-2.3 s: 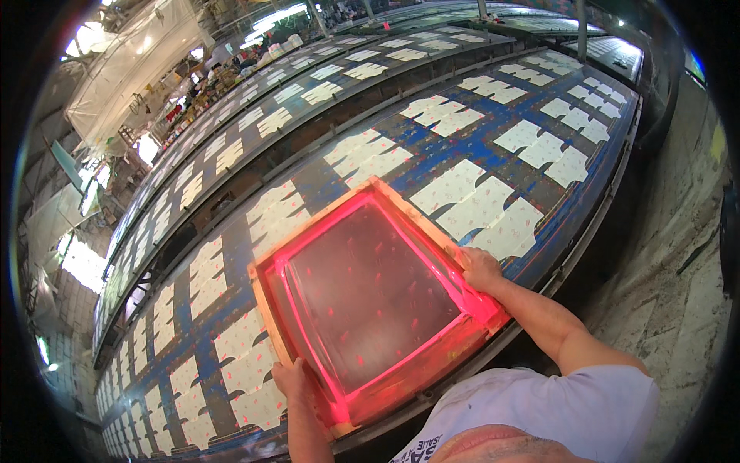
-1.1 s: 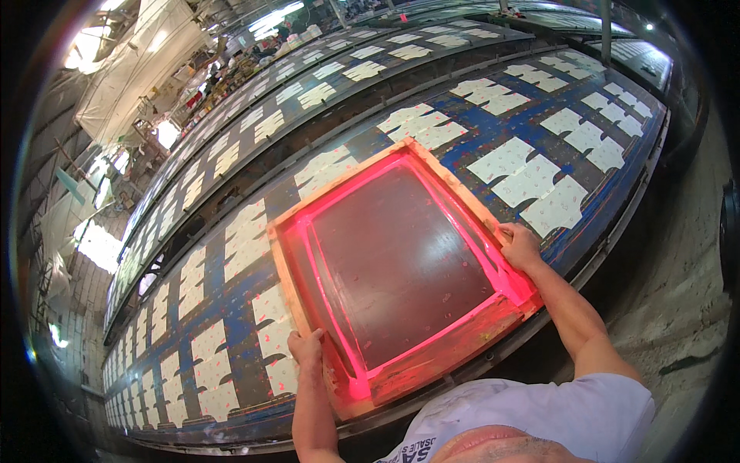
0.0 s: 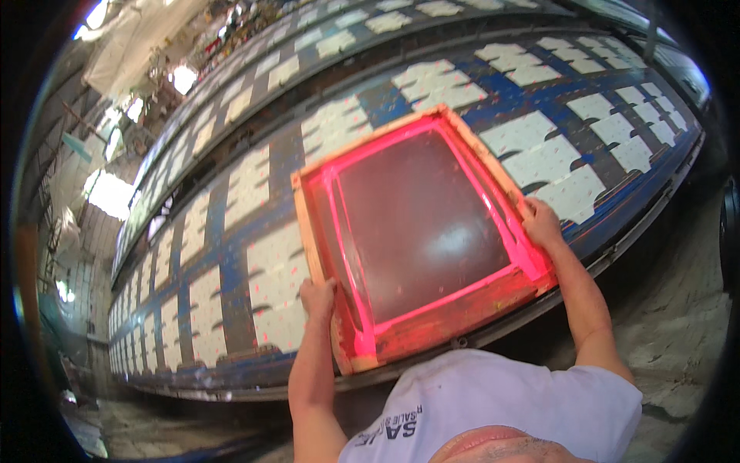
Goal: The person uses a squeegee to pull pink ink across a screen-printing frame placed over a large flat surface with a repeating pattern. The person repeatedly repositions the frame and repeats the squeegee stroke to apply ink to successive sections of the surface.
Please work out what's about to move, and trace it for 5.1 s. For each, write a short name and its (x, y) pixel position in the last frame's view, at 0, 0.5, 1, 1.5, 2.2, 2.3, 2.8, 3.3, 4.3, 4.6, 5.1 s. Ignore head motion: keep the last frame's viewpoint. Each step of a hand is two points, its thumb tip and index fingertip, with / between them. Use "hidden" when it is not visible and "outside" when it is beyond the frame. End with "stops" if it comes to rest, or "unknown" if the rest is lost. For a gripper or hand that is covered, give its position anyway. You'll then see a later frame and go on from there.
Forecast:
wooden screen-printing frame: (416, 229) (418, 238) (414, 245) (412, 244) (410, 238) (408, 237) (407, 238) (411, 247) (423, 238) stops
ink-stained wooden squeegee: (456, 315) (451, 321) (455, 308) (445, 290) (392, 158) (390, 149) (389, 145) (419, 221) (457, 317) (456, 318) (461, 323)
right hand: (526, 217)/(525, 198) (484, 322)/(469, 311) (465, 306)/(451, 301) (454, 288)/(437, 279) (397, 158)/(385, 156) (393, 149)/(382, 148) (391, 145)/(383, 145) (427, 218)/(419, 216) (483, 322)/(477, 300) (530, 234)/(530, 211) (527, 225)/(524, 199)

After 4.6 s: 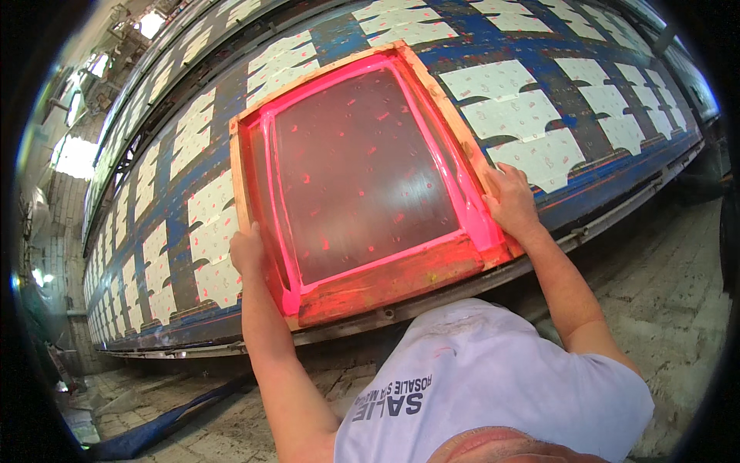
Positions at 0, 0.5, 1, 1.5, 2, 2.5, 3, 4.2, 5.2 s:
wooden screen-printing frame: (363, 183) (359, 184) (401, 162) (492, 127) (517, 128) (495, 145) (505, 140) (496, 137) (498, 140)
ink-stained wooden squeegee: (391, 280) (395, 288) (434, 268) (538, 229) (560, 221) (570, 208) (563, 198) (478, 62) (511, 109)
left hand: (257, 223)/(245, 239) (262, 235)/(250, 240) (269, 217)/(261, 222) (368, 178)/(357, 184) (405, 168)/(393, 173) (411, 171)/(393, 181) (423, 158)/(404, 165) (420, 172)/(402, 177) (419, 163)/(399, 174)
right hand: (487, 195)/(489, 168) (484, 183)/(484, 153) (516, 152)/(511, 128) (587, 142)/(584, 121) (596, 145)/(596, 121) (596, 212)/(587, 198) (569, 203)/(557, 193) (480, 64)/(468, 60) (516, 108)/(505, 105)

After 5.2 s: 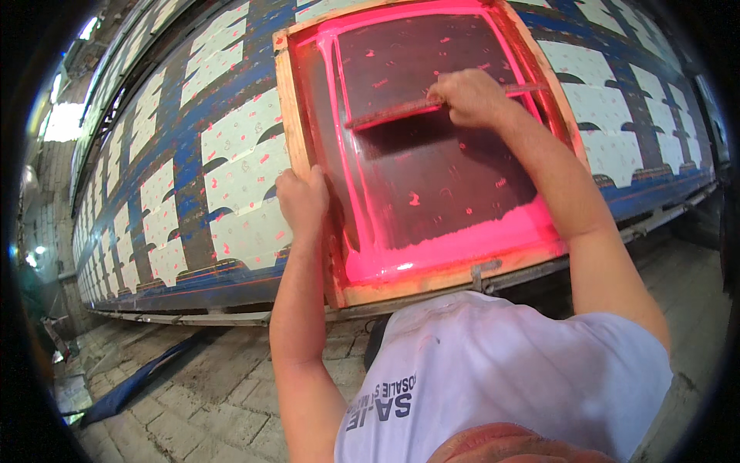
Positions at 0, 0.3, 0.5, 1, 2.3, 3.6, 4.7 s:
wooden screen-printing frame: (425, 139) (433, 143) (437, 144) (440, 136) (473, 129) (600, 118) (591, 134)
ink-stained wooden squeegee: (444, 104) (467, 199) (474, 239) (480, 254) (487, 253) (618, 214) (629, 215)
left hand: (316, 168)/(298, 178) (319, 162)/(298, 170) (320, 162)/(299, 167) (314, 164)/(293, 178) (304, 170)/(292, 172) (505, 128)/(493, 131) (523, 127)/(508, 121)
right hand: (451, 103)/(438, 99) (477, 203)/(465, 195) (479, 248)/(469, 233) (492, 286)/(489, 255) (586, 147)/(584, 127) (652, 146)/(653, 132) (639, 215)/(630, 205)

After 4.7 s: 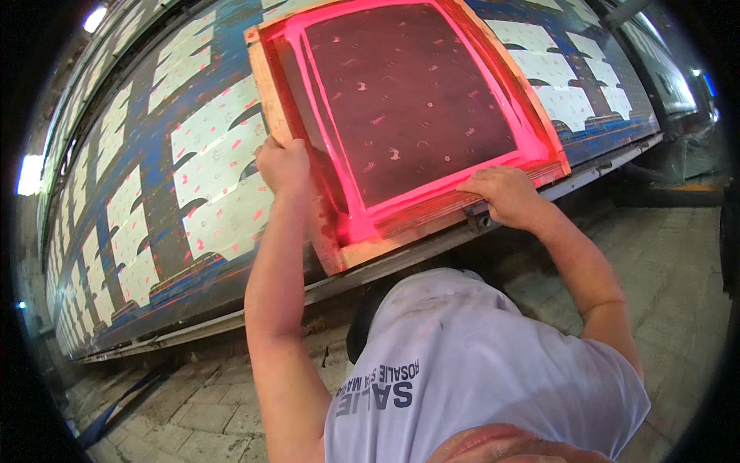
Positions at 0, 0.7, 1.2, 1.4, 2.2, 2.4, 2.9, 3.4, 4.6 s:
wooden screen-printing frame: (402, 116) (396, 105) (391, 103) (388, 102) (404, 107) (403, 112) (405, 106) (426, 93) (496, 76)
ink-stained wooden squeegee: (465, 199) (409, 73) (370, 2) (370, 1) (438, 123) (458, 169) (468, 191) (454, 197) (527, 167)
left hand: (295, 143)/(284, 141) (289, 135)/(278, 144) (285, 144)/(270, 154) (286, 145)/(271, 155) (292, 134)/(275, 145) (293, 134)/(275, 142) (284, 133)/(265, 148) (278, 131)/(259, 159) (351, 94)/(338, 104)
right hand: (485, 195)/(464, 185) (415, 72)/(398, 65) (377, 3)/(361, 0) (380, 0)/outside (448, 126)/(435, 122) (465, 170)/(453, 164) (475, 228)/(468, 193) (527, 125)/(528, 99) (574, 91)/(569, 66)

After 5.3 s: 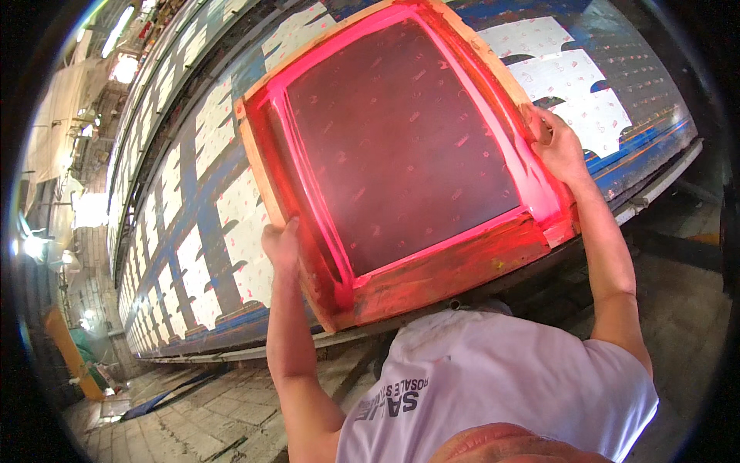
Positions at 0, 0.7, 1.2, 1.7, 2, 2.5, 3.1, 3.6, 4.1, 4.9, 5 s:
wooden screen-printing frame: (398, 160) (405, 170) (400, 173) (395, 181) (392, 173) (386, 168) (387, 167) (402, 179) (407, 169) (408, 160) (410, 160)
ink-stained wooden squeegee: (453, 271) (444, 272) (444, 265) (431, 231) (399, 138) (352, 55) (366, 74) (428, 207) (442, 273) (452, 271) (453, 271)
left hand: (293, 218)/(285, 231) (302, 215)/(294, 220) (306, 210)/(301, 215) (305, 215)/(300, 219) (301, 212)/(297, 222) (298, 217)/(291, 226) (299, 215)/(291, 224) (302, 207)/(295, 214) (300, 204)/(291, 212) (297, 215)/(286, 231) (298, 216)/(290, 231)
right hand: (538, 142)/(532, 106) (486, 283)/(465, 260) (460, 264)/(440, 249) (445, 229)/(424, 217) (406, 137)/(387, 132) (358, 55)/(343, 55) (373, 75)/(364, 76) (440, 208)/(424, 202) (434, 295)/(434, 262) (535, 157)/(533, 116) (538, 154)/(533, 116)

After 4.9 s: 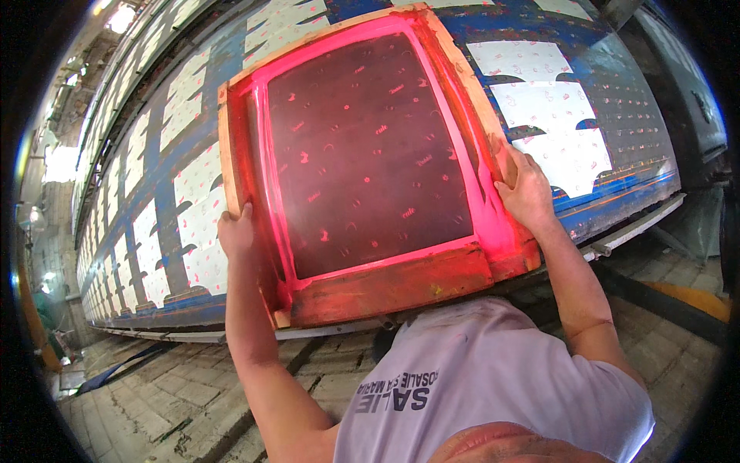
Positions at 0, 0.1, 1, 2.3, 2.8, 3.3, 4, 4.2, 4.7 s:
wooden screen-printing frame: (365, 167) (367, 166) (446, 134) (520, 133) (531, 133) (531, 133) (523, 127) stops
ink-stained wooden squeegee: (393, 286) (394, 286) (465, 260) (553, 240) (584, 215) (583, 210) (509, 31) (500, 14) (510, 34)
left hand: (249, 205)/(237, 219) (250, 207)/(240, 220) (277, 171)/(267, 173) (428, 148)/(404, 155) (436, 141)/(412, 139) (440, 142)/(419, 142) (434, 141)/(415, 155) stops
right hand: (500, 185)/(507, 143) (504, 181)/(507, 142) (574, 146)/(566, 124) (623, 188)/(624, 160) (591, 218)/(580, 205) (591, 218)/(582, 197) (512, 34)/(498, 27) (501, 15)/(487, 9) (516, 35)/(503, 32)

